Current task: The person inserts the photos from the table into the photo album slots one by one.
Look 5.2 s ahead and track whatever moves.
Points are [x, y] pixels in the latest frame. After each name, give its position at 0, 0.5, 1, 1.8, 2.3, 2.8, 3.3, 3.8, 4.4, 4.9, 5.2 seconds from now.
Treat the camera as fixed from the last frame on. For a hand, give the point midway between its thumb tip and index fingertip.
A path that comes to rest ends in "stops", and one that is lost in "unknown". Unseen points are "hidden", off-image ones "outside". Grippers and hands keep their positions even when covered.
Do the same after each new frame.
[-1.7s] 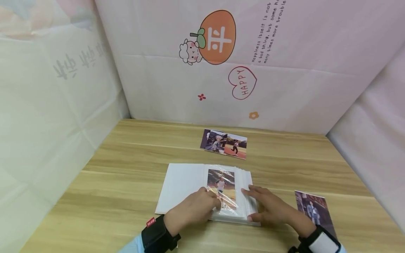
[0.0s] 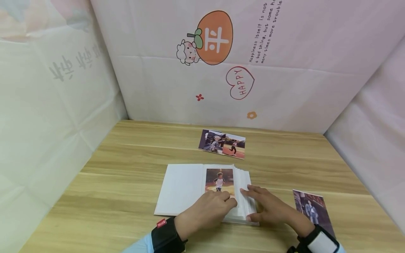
white photo album's plastic sleeve page: [221, 187] [216, 177] [206, 176] [188, 185] [186, 188] stops
left hand: [234, 205] [224, 194] [203, 188] [177, 193] [172, 201] [172, 205] [172, 204] [172, 206] stops

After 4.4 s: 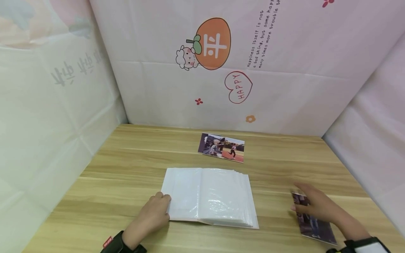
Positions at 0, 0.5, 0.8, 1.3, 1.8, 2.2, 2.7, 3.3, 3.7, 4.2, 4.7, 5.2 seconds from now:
dark photo of a person in blue denim: [313, 220] [313, 219] [313, 219] [313, 220] [311, 218] [308, 214] [306, 215] [305, 212] [302, 201] [286, 188] [261, 173] [255, 169]
right hand: [296, 196] [311, 206] [313, 209] [312, 207] [311, 205] [309, 199] [310, 197] [312, 193] [310, 183] [295, 170] [273, 156] [266, 153]

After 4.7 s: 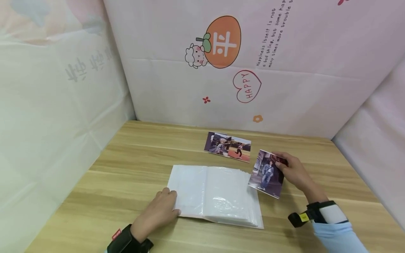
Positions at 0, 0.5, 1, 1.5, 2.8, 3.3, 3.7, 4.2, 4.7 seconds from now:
dark photo of a person in blue denim: [267, 174] [261, 169] [243, 160] [230, 157] [205, 147] [198, 146] stops
right hand: [280, 158] [273, 154] [255, 146] [242, 142] [217, 135] [210, 133] [208, 134] [210, 134] [212, 134]

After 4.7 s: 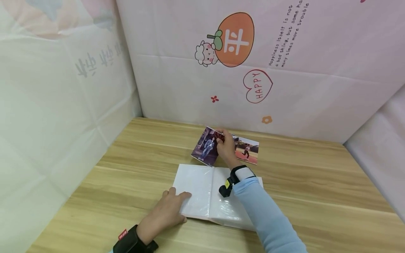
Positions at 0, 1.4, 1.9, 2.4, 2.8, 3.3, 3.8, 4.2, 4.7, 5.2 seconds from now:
dark photo of a person in blue denim: [208, 146] [203, 151] [202, 151] [201, 152] [200, 155] [200, 158] [200, 162] [198, 165] [198, 171] [198, 175]
right hand: [221, 135] [214, 140] [213, 140] [211, 141] [209, 142] [208, 146] [207, 149] [206, 152] [206, 156] [205, 160]

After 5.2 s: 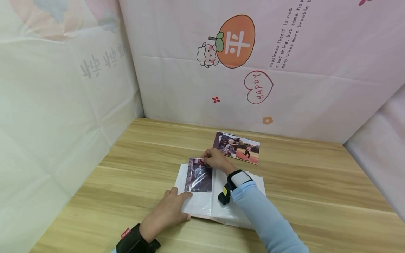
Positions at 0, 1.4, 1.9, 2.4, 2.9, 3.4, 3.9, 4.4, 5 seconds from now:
dark photo of a person in blue denim: [199, 175] [198, 186] stops
right hand: [206, 160] [204, 167] [205, 168] [205, 167] [211, 167] [226, 173] [247, 187] [253, 199] [252, 199]

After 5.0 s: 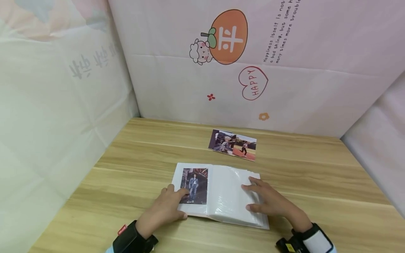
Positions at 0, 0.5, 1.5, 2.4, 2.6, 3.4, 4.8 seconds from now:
photo of a person on a red running track: [244, 148] [244, 148] [244, 148] [244, 148] [244, 148] [244, 148] [249, 157]
left hand: [192, 205] [195, 204] [224, 212] stops

